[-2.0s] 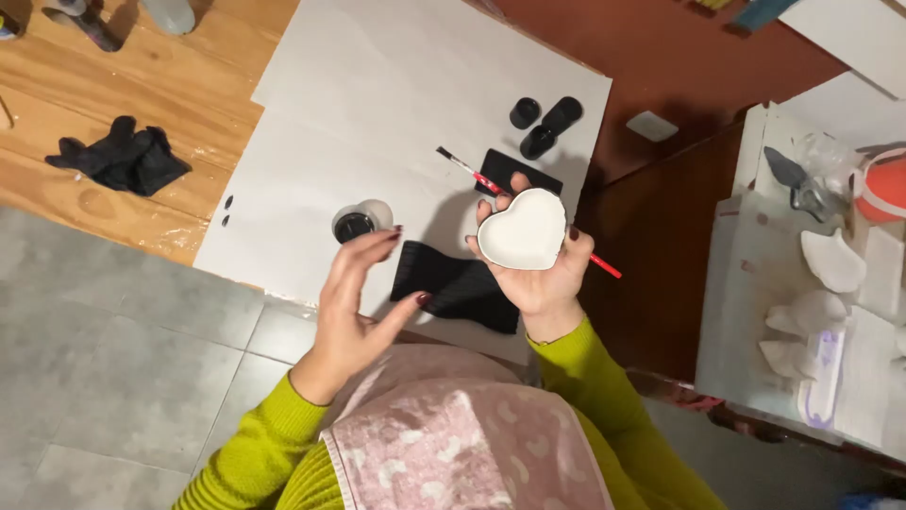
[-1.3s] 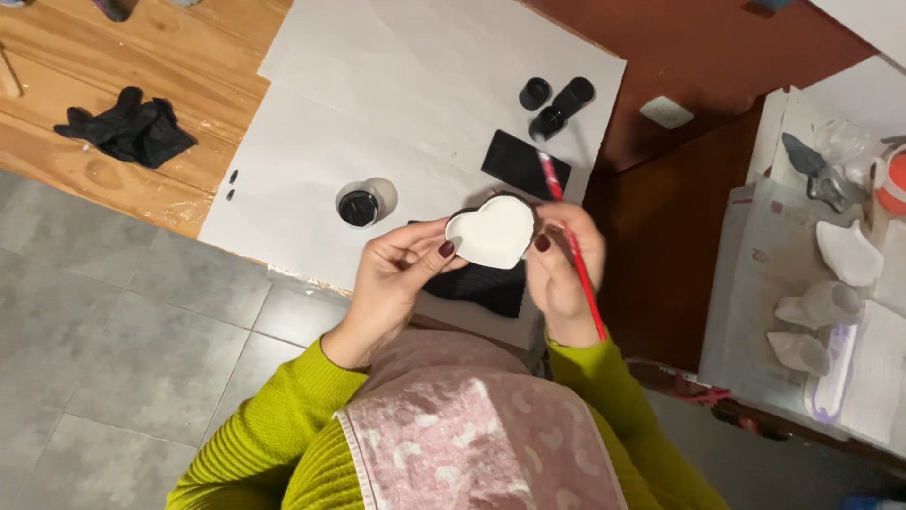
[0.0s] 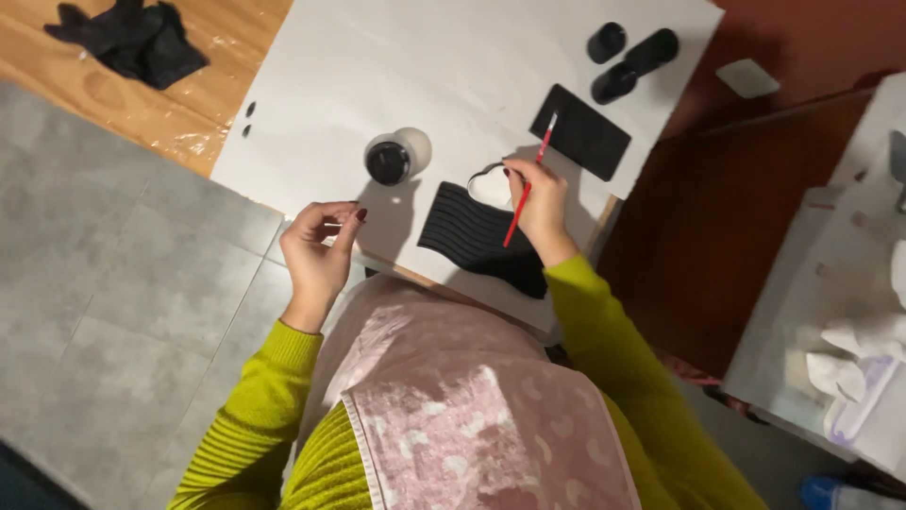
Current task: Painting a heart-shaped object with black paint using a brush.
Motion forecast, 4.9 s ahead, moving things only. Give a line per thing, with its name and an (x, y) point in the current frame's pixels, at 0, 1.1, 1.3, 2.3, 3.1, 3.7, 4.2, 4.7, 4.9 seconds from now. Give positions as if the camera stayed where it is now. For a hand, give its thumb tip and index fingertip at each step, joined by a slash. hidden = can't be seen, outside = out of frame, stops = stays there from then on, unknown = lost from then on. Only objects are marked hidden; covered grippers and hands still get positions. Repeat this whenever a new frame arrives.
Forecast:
heart-shaped dish: (491, 187) (407, 175) stops
red paintbrush: (529, 181) (527, 172) (543, 160) (446, 144) (455, 234) (473, 182) (475, 219) (478, 165) (487, 157)
black paint bottle with flip cap: outside outside outside (399, 114) (435, 199) (437, 188) (435, 183) (433, 182) (441, 173)
clear cup of black paint: (394, 157) (394, 157) (394, 157) (394, 157) (389, 187) (375, 192) (382, 193) (364, 189) (362, 189)
left hand: (360, 214)/(357, 205) (315, 156)/(315, 155) (208, 5)/outside (349, 117)/(350, 104) (408, 208)/(390, 154) (403, 218)/(382, 155) (413, 218)/(391, 158) (407, 217)/(384, 151) (409, 216)/(385, 151)
right hand: (511, 171)/(509, 161) (502, 168)/(502, 144) (512, 162)/(515, 137) (406, 144)/(425, 98) (404, 202)/(424, 167) (418, 182)/(427, 167) (427, 186)/(431, 163) (410, 175)/(422, 159) (421, 161)/(431, 149)

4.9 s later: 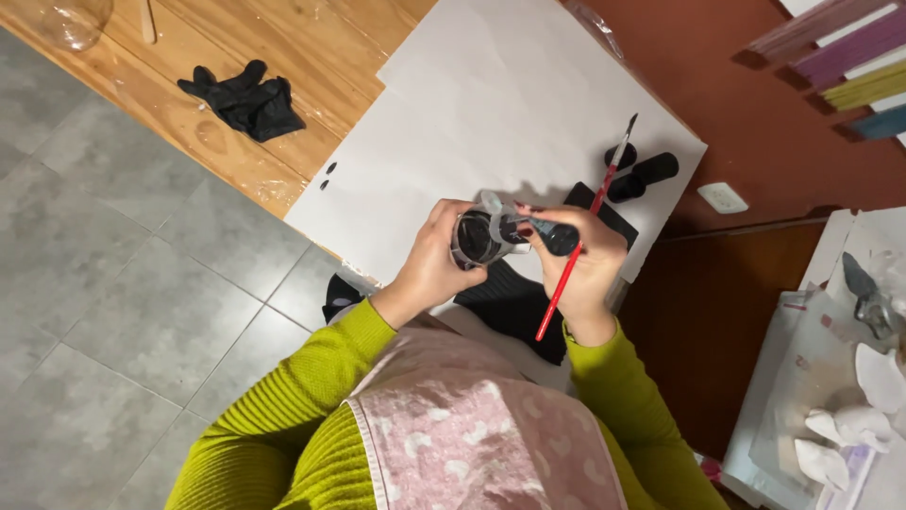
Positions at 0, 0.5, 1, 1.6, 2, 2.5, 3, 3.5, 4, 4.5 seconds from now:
red paintbrush: (587, 227) (586, 204) (601, 210) (577, 210) (563, 203) (558, 208) (553, 213) (566, 228) (517, 212) (522, 204)
black paint bottle with flip cap: (544, 234) (567, 197) (577, 190) (549, 198) (537, 200) (740, 240) (526, 210) (537, 206) (495, 213) (498, 212)
clear cup of black paint: (478, 237) (456, 231) (454, 219) (454, 219) (454, 219) (454, 219) (454, 219) (454, 219) (452, 228) (460, 223)
left hand: (482, 266)/(474, 208) (459, 257)/(450, 210) (454, 257)/(436, 183) (472, 210)/(493, 192) (461, 209)/(489, 199) (415, 160)/(473, 171) (465, 189)/(489, 212) (473, 200)/(495, 224) (457, 249)/(444, 187) (467, 247)/(448, 180)
right hand: (526, 221)/(538, 213) (588, 203)/(571, 170) (601, 185)/(581, 175) (540, 193)/(554, 181) (517, 195)/(537, 186) (525, 211)/(546, 189) (518, 201)/(528, 190) (567, 194)/(545, 194) (480, 216)/(488, 201) (478, 214)/(489, 201)

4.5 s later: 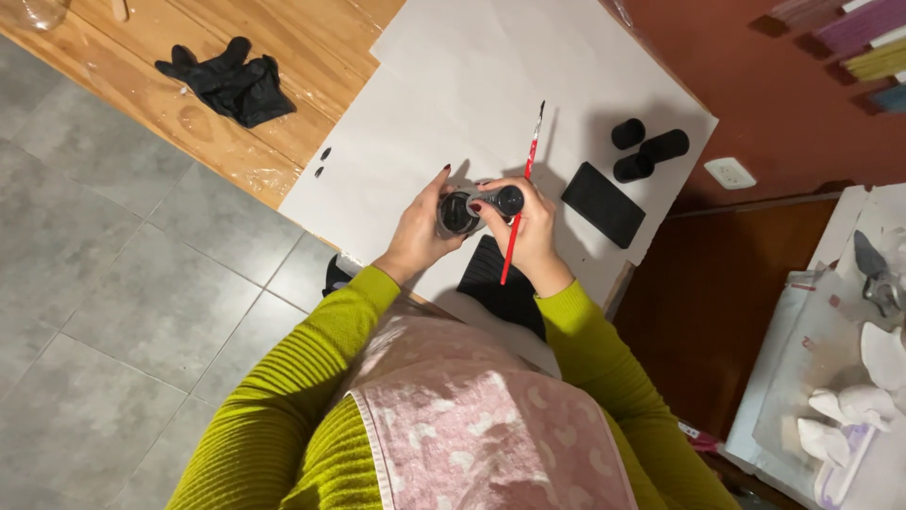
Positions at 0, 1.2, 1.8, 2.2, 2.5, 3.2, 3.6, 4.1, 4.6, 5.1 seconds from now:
heart-shaped dish: (521, 221) (521, 221) (521, 221) (521, 221) (521, 221) (521, 221) (535, 224) (511, 269) (402, 269) (402, 263)
red paintbrush: (522, 193) (576, 201) (525, 163) (504, 165) (506, 185) (602, 267) (554, 235) (554, 263) (530, 225) (499, 216)
black paint bottle with flip cap: (497, 203) (543, 182) (476, 122) (456, 113) (460, 131) (321, 29) (339, 43) stops
left hand: (465, 237)/(444, 167) (457, 234)/(436, 161) (472, 149)/(448, 73) (455, 107)/(453, 60) (457, 120)/(458, 83) (334, 50)/(314, 6) (321, 129)/(314, 127) (455, 250)/(482, 252) (373, 239)/(417, 241) (375, 236)/(416, 235)
right hand: (476, 203)/(488, 189) (567, 175)/(547, 169) (498, 143)/(489, 125) (478, 136)/(470, 126) (477, 152)/(468, 145) (599, 239)/(590, 223) (511, 239)/(559, 206) (497, 301)/(533, 235) (519, 217)/(521, 218) (482, 210)/(487, 217)

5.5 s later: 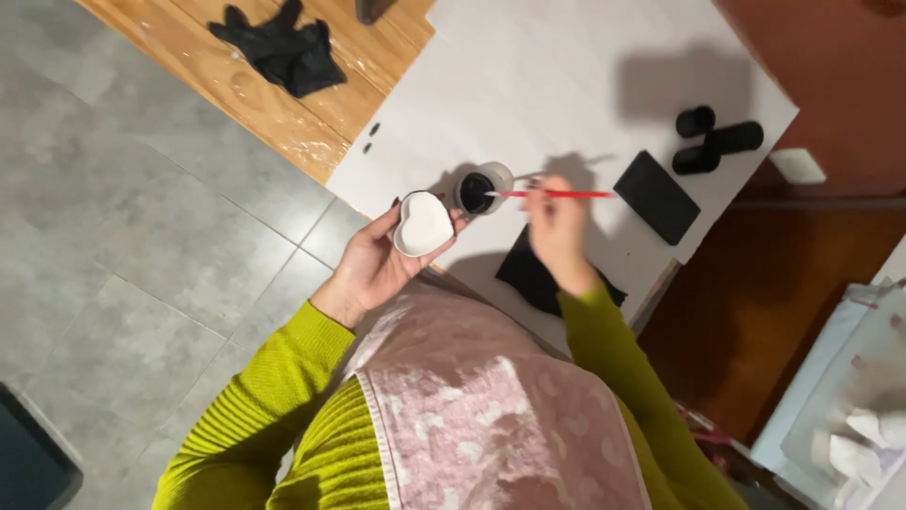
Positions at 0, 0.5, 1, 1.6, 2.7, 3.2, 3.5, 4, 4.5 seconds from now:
heart-shaped dish: (423, 224) (470, 242) (470, 253) (472, 254) (478, 261) stops
red paintbrush: (549, 194) (581, 349) (582, 375) (580, 378) (595, 402) (584, 402) (586, 384) (585, 395) (580, 405)
left hand: (394, 199)/(440, 199) (441, 198)/(506, 192) (438, 206)/(506, 195) (439, 209)/(506, 195) (444, 215)/(514, 198) (443, 211)/(516, 195) (442, 224)/(516, 201) (453, 226)/(517, 203) (454, 227)/(518, 206)
right hand: (535, 188)/(533, 195) (560, 326)/(558, 299) (550, 343)/(554, 321) (553, 346)/(555, 331) (554, 348)/(553, 331) (548, 369)/(550, 345) (548, 351)/(543, 339) (554, 349)/(545, 339) (553, 362)/(548, 350)

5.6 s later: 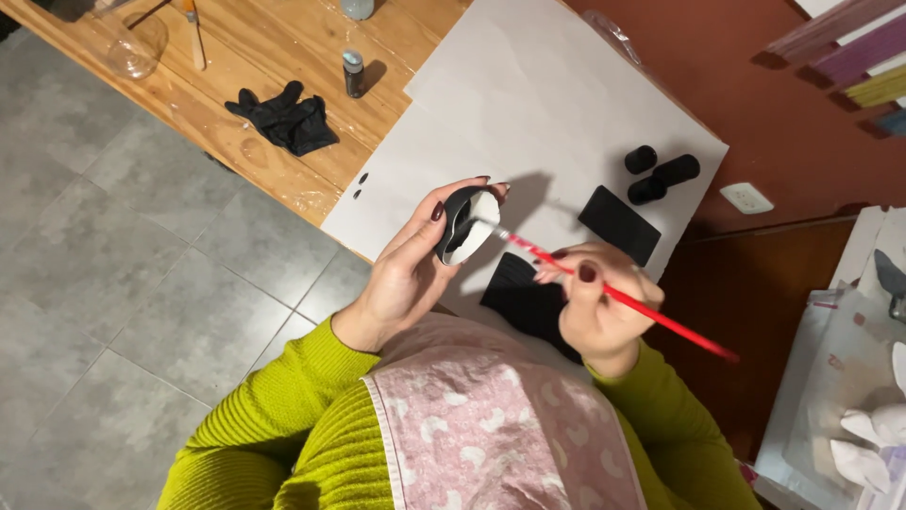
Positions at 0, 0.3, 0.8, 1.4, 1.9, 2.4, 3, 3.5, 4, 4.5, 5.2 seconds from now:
red paintbrush: (606, 289) (605, 309) (607, 322) (610, 303) (553, 317) (566, 320) (586, 335) (581, 341) (588, 343) (589, 330) (596, 350)
left hand: (439, 211)/(482, 185) (441, 211)/(482, 183) (440, 217)/(485, 189) (441, 219)/(487, 191) (441, 215)/(478, 183) (442, 218)/(477, 185) (448, 221)/(482, 186) (443, 217)/(490, 192) (443, 218)/(491, 192) (445, 221)/(488, 188) (476, 241)/(495, 195)
right hand: (584, 275)/(561, 267) (576, 288)/(555, 275) (580, 295)/(561, 279) (578, 289)/(563, 274) (534, 299)/(528, 284) (543, 298)/(540, 283) (556, 306)/(549, 288) (548, 316)/(547, 294) (553, 322)/(549, 303) (557, 313)/(551, 299) (552, 305)/(549, 295)

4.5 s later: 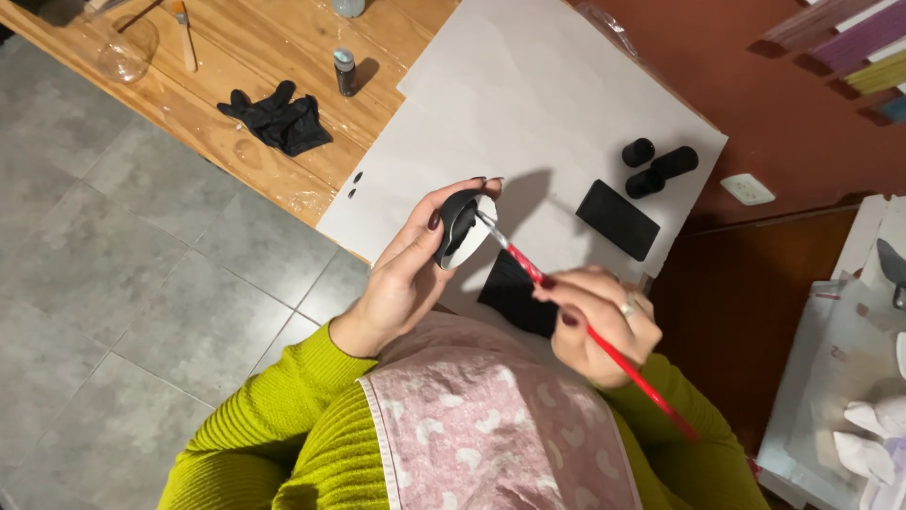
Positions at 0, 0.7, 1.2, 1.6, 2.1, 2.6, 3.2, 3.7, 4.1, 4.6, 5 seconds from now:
heart-shaped dish: (466, 228) (473, 231) (472, 228) (473, 229) (460, 217) (458, 217) (458, 214) (459, 216) (466, 223) (399, 227) (390, 226)
red paintbrush: (585, 326) (591, 346) (595, 348) (574, 364) (602, 324) (593, 346) (594, 342) (604, 325) (590, 337) (507, 222) (490, 216)
left hand: (436, 220)/(479, 186) (468, 239)/(487, 192) (464, 238)/(485, 187) (464, 238)/(486, 188) (428, 206)/(466, 171) (424, 205)/(464, 169) (423, 201)/(466, 168) (427, 207)/(467, 170) (442, 218)/(477, 177) (363, 209)/(402, 204) (358, 214)/(388, 198)
right hand: (553, 309)/(546, 295) (547, 301)/(544, 292) (543, 315)/(544, 301) (548, 318)/(543, 317) (575, 291)/(567, 277) (561, 313)/(555, 301) (557, 322)/(548, 305) (567, 300)/(556, 291) (558, 299)/(544, 296) (496, 217)/(500, 217) (474, 216)/(479, 215)

